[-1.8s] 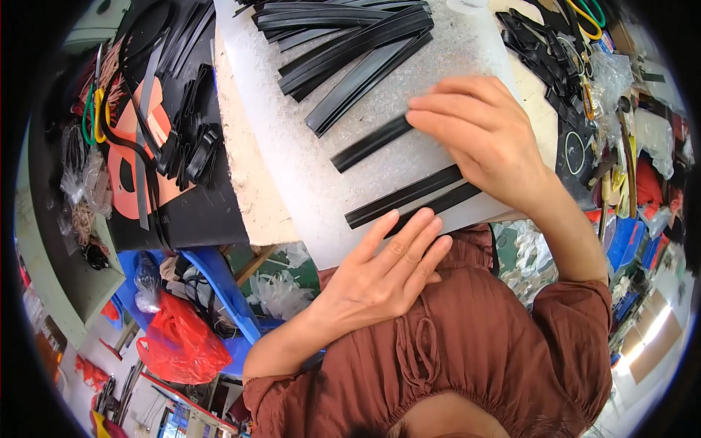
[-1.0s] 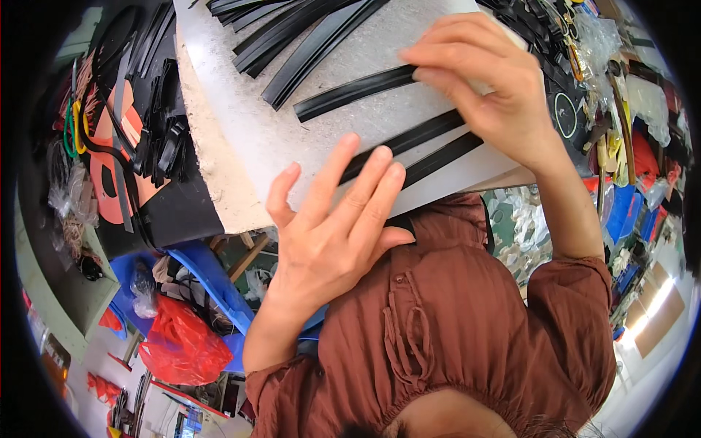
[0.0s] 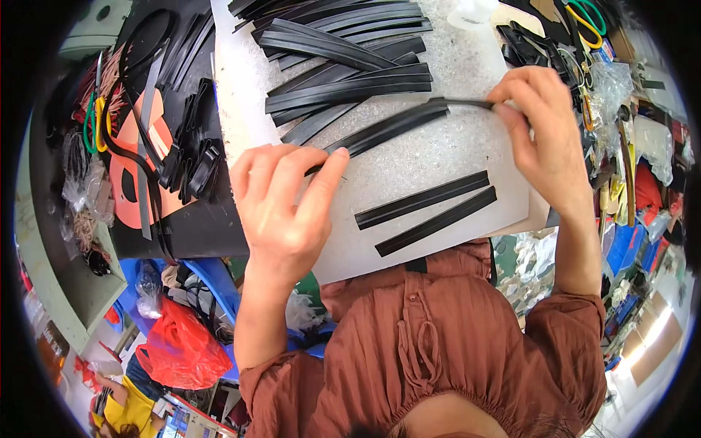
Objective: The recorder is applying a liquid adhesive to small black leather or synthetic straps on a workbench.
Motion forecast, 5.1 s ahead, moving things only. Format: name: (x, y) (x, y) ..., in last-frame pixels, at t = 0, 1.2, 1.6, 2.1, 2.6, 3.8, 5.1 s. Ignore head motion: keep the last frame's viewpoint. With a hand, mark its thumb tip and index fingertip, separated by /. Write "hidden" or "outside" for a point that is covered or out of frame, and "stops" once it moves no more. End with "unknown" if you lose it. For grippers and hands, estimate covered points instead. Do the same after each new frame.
black leather strap: (466, 103) (401, 172) (424, 160) (424, 160) (407, 170) hidden hidden
black leather strap: (375, 134) (366, 133) (366, 133) (366, 133) (366, 133) (379, 160) (399, 152)
black leather strap: hidden (523, 79) (508, 119) (418, 203) (407, 170) hidden hidden
black leather strap: hidden hidden hidden hidden hidden (369, 70) (383, 122)
left hand: (318, 180)/(339, 152) (290, 171)/(308, 135) (402, 241)/(385, 184) (335, 221)/(350, 181) (365, 193)/(369, 177) (318, 93)/(327, 70) (439, 268)/(412, 174)
right hand: (511, 110)/(499, 96) (448, 159)/(439, 136) (536, 105)/(507, 83) (477, 168)/(439, 148) (459, 156)/(431, 128) (452, 159)/(426, 141) (458, 3)/outside

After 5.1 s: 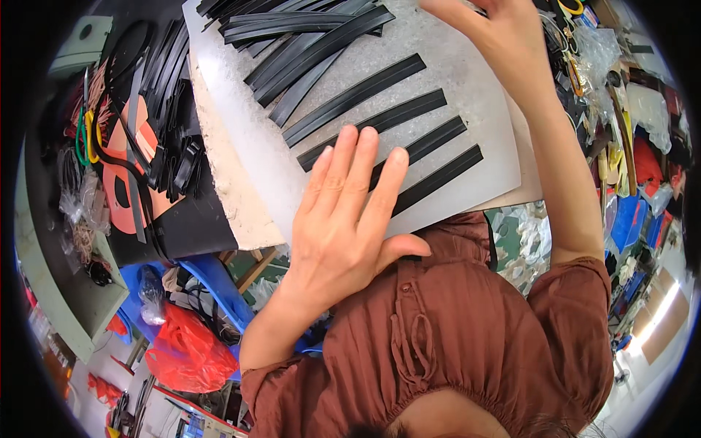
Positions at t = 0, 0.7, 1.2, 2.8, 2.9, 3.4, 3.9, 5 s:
black leather strap: (434, 182) (434, 182) (415, 185) stops
black leather strap: (418, 148) (418, 148) (418, 148) (404, 160) stops
small white glue bottle: hidden (519, 173) (437, 202) (439, 169) (429, 168) (464, 142) (419, 124) (429, 74)
left hand: (429, 243)/(390, 146) (391, 309)/(367, 248) (414, 266)/(381, 222) (407, 265)/(373, 204) (407, 252)/(370, 192) (403, 258)/(367, 196) (390, 220)/(349, 159) (369, 188)/(326, 134)
right hand: outside (509, 181)/(514, 155) (468, 224)/(446, 191) (475, 196)/(456, 158) (462, 199)/(443, 158) (500, 164)/(474, 132) (463, 157)/(437, 117) (474, 94)/(455, 63)

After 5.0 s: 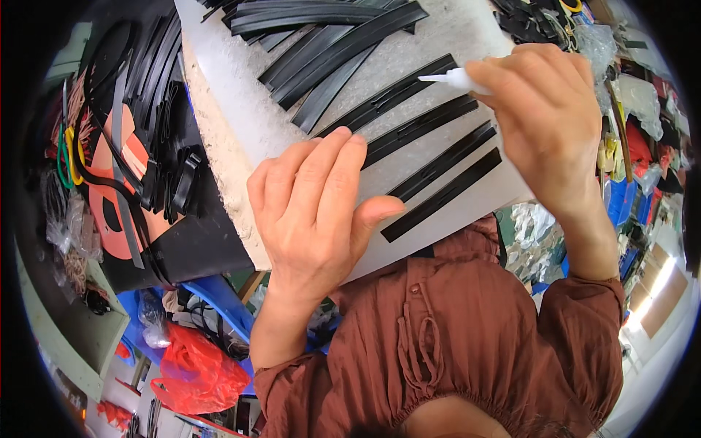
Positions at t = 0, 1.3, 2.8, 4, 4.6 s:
black leather strap: (444, 196) (452, 218) (447, 213) (454, 215) (454, 215)
left hand: (404, 198)/(351, 141) (409, 229)/(420, 234) (410, 238)/(429, 216) (377, 200)/(378, 190) (397, 207)/(425, 179)
right hand: (500, 98)/(486, 68) (487, 200)/(483, 189) (467, 228)/(456, 192) (482, 145)/(484, 129) (475, 182)/(452, 165)

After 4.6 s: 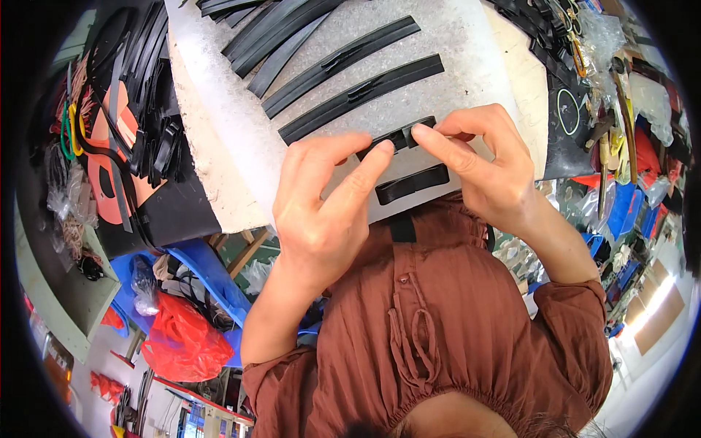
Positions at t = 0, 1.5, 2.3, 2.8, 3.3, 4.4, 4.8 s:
black leather strap: (399, 138) (415, 135) (396, 141) stops
black leather strap: (359, 94) (359, 94) (364, 94) (366, 103) (375, 104) stops
left hand: (361, 176)/(385, 144) (392, 199)/(387, 165) (326, 156)/(322, 126) (324, 137)/(318, 131) (337, 149)/(356, 105) (342, 154)/(354, 114) (346, 156)/(355, 116)
right hand: (450, 155)/(415, 130) (455, 168)/(425, 132) (449, 88)/(427, 55) (437, 94)/(428, 75) (432, 129)/(391, 95) (420, 142)/(398, 100) (430, 145)/(386, 100)

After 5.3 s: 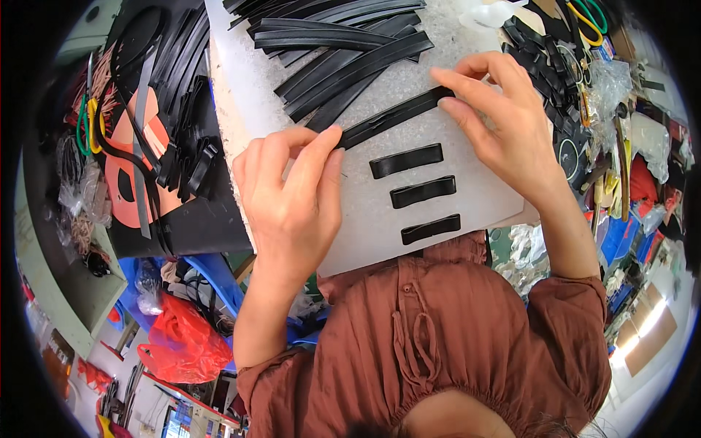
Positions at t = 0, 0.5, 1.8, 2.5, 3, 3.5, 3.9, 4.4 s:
black leather strap: (423, 192) (423, 192) (423, 192) (423, 192) (423, 192) (430, 171) (446, 177) (428, 199)
small white glue bottle: (492, 14) (492, 14) (492, 14) (492, 14) (492, 14) (492, 14) (506, 17) (469, 117)
left hand: (327, 155)/(335, 134) (358, 140)/(349, 138) (364, 169)/(379, 123) (372, 159)/(384, 126) (376, 157)/(387, 131) (365, 167)/(411, 145) (401, 192)/(426, 178) (371, 162)/(373, 140)
right hand: (455, 108)/(441, 87) (451, 115)/(448, 102) (439, 155)/(415, 117) (435, 153)/(417, 117) (429, 154)/(413, 120) (492, 31)/(509, 9) (477, 27)/outside (495, 120)/(477, 99)

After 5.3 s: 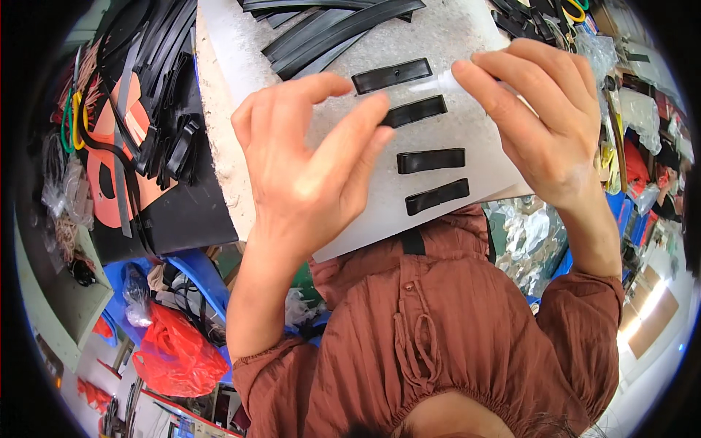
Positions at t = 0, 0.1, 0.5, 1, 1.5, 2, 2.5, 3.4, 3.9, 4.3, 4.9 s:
small white glue bottle: (453, 81) (454, 97) (478, 126) (489, 167) (488, 187) outside outside outside hidden hidden hidden
small black leather loop: hidden hidden hidden hidden hidden hidden (543, 58) (512, 75) (503, 140) (498, 137) (441, 195)
left hand: (374, 134)/(375, 104) (381, 148)/(382, 120) (406, 182)/(400, 150) (425, 212)/(412, 174) (429, 242)/(416, 202) (405, 225)/(404, 199) (396, 223)/(396, 207) (383, 212)/(397, 201) (387, 211)/(397, 200) (389, 212)/(399, 199) (394, 211)/(396, 190)
right hand: (500, 109)/(464, 67) (499, 126)/(466, 84) (514, 155)/(493, 112) (514, 193)/(500, 154) (514, 199)/(501, 173) outside (536, 52)/(542, 43) (533, 101)/(539, 88) (519, 143)/(509, 128) (511, 157)/(516, 136) (462, 197)/(471, 174)

